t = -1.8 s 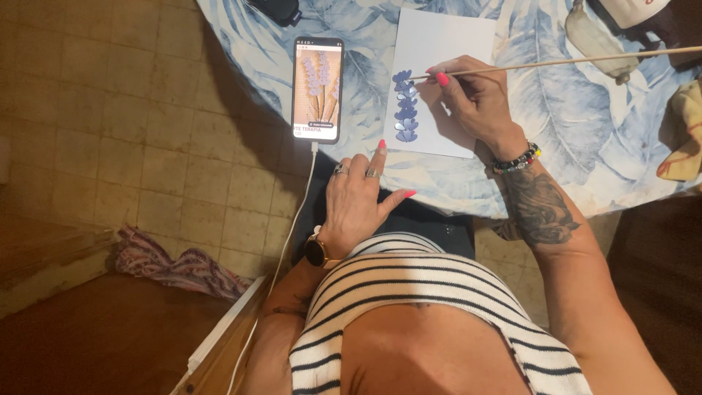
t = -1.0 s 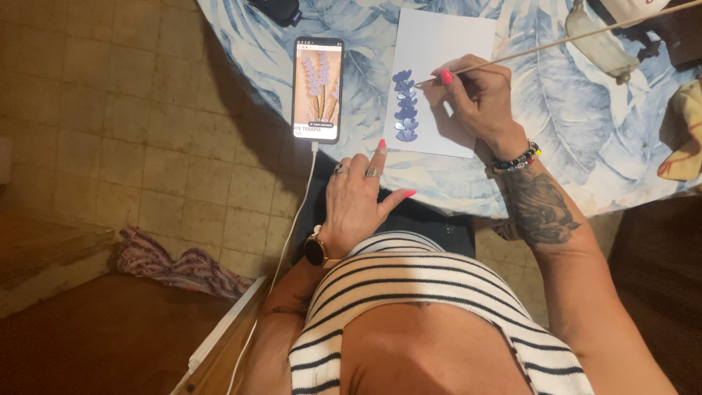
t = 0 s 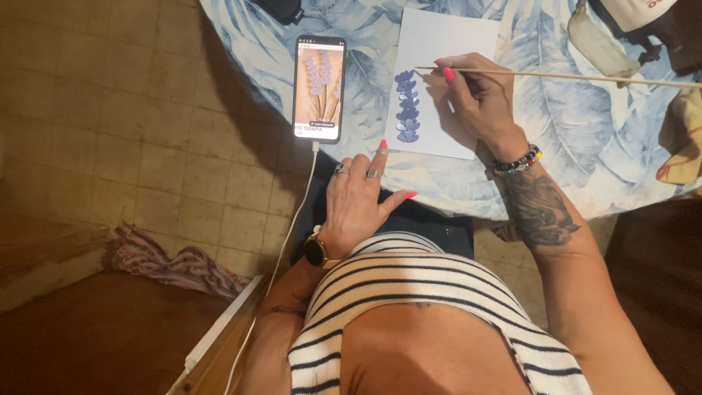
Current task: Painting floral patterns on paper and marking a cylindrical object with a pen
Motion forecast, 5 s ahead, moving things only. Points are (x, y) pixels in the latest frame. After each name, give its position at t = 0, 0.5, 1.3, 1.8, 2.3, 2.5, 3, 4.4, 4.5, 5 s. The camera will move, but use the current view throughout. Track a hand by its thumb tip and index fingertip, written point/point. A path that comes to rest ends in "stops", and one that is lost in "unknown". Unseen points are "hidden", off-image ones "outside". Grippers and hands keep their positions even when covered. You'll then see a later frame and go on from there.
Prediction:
long thin wooden stick: (562, 75) (557, 74) (543, 87) (545, 85) (545, 85) (539, 90) (534, 92) (532, 100) (541, 97) (591, 271)
right hand: (447, 67)/(437, 66) (443, 68)/(433, 68) (440, 70)/(429, 67) (437, 72)/(429, 70) (438, 71)/(429, 70) (438, 78)/(426, 72) (435, 75)/(423, 73) (430, 82)/(418, 80) (441, 77)/(432, 71) (515, 212)/(504, 191)

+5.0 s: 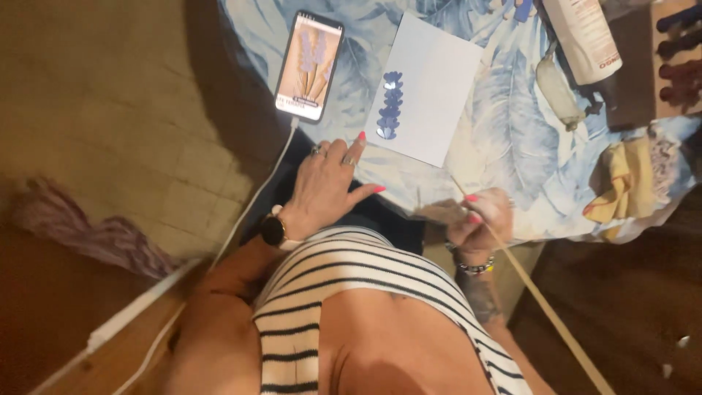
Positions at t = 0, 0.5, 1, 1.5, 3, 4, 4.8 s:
long thin wooden stick: (526, 280) (553, 287) hidden hidden (551, 111) (510, 135) (510, 135)
right hand: (471, 219)/(463, 199) (471, 206)/(463, 194) (488, 200)/(470, 201) (482, 176)/(472, 192) (454, 130)/(459, 133) (498, 17)/(509, 9) (462, 92)/(471, 77)

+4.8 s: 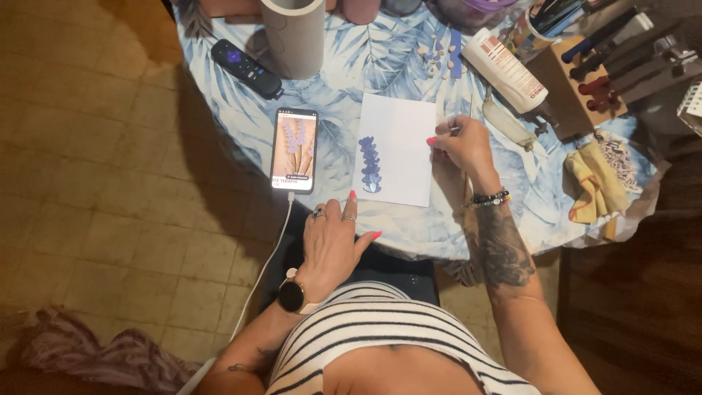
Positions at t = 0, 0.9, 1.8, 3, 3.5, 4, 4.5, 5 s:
white paper with purple flower: (395, 150) (384, 101) (380, 77) (386, 96) stops
grey cylindrical pot: (294, 33) (294, 33) (294, 33) (294, 33) (364, 76) (447, 128) (467, 200) (441, 193)
left hand: (375, 236)/(351, 200) (378, 183)/(347, 144) (376, 160)/(343, 118) (327, 55)/outside unknown
right hand: (433, 144)/(437, 130) (418, 91)/(427, 85) (412, 68)/(422, 61) (352, 139)/(348, 110) (439, 209)/(437, 199) (491, 228)/(511, 150) (467, 225)/(463, 190) (458, 217)/(472, 184)

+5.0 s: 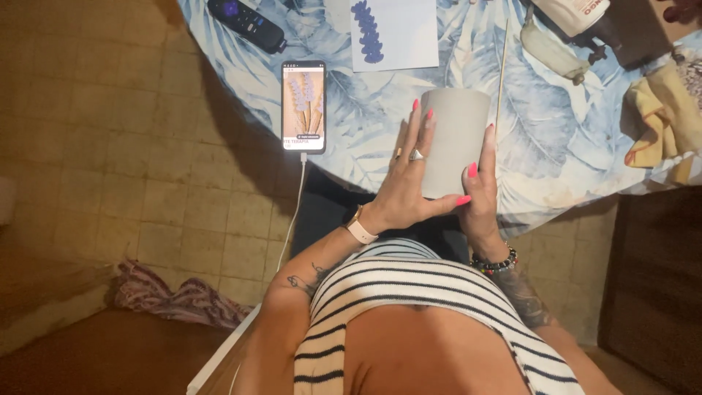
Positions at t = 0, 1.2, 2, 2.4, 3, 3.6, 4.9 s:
grey cylindrical pot: (453, 143) (444, 136) (444, 138) (443, 137) (446, 135) (447, 134) (440, 135)
left hand: (467, 204)/(434, 113) (439, 197)/(432, 173) (438, 195)/(426, 177) (440, 194)/(436, 177) (443, 194)/(438, 171) (443, 191)/(436, 170) (440, 202)/(424, 156)
right hand: (473, 169)/(493, 129) (448, 188)/(460, 161) (453, 191)/(475, 159) (450, 189)/(460, 162) (462, 219)/(458, 173) (459, 217)/(455, 174) unknown

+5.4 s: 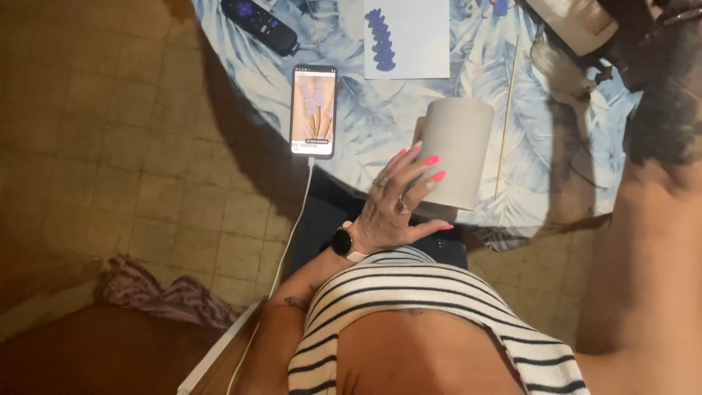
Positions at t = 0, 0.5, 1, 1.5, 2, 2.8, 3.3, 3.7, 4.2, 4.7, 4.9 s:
blue marker pen: hidden hidden hidden hidden hidden (522, 291) (537, 283) (532, 247) (528, 213) (539, 195) (532, 200)
black marker cap: hidden hidden hidden hidden hidden hidden (462, 270) (418, 230) (416, 193) stops
left hand: (455, 224)/(444, 176) (439, 217)/(423, 171) (439, 225)/(425, 171) (435, 230)/(422, 172) (430, 228)/(417, 166) (466, 274)/(466, 243) (469, 291)/(453, 261) (425, 243)/(431, 228) (463, 223)/(426, 190) (460, 218)/(425, 186) (460, 218)/(425, 186)

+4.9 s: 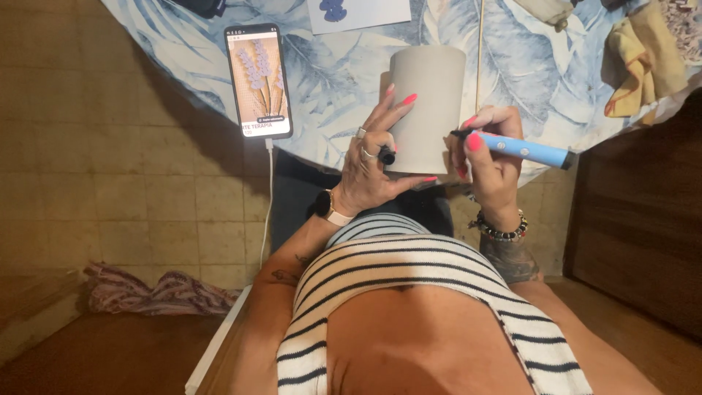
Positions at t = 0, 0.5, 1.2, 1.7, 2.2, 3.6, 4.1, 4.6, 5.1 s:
blue marker pen: (516, 148) (503, 139) (508, 143) outside outside outside outside outside outside
left hand: (440, 178)/(398, 149) (438, 179)/(396, 151) (438, 180)/(396, 152) (432, 177)/(390, 150) (434, 176)/(387, 145) (431, 176)/(385, 149) (429, 177)/(382, 152) (430, 177)/(384, 152) (431, 174)/(388, 148)
right hand: (472, 136)/(471, 123) (453, 139)/(462, 130) (469, 129)/(474, 115) (386, 18)/outside (356, 20)/outside (344, 28)/outside (339, 30)/outside (341, 31)/outside (396, 36)/outside

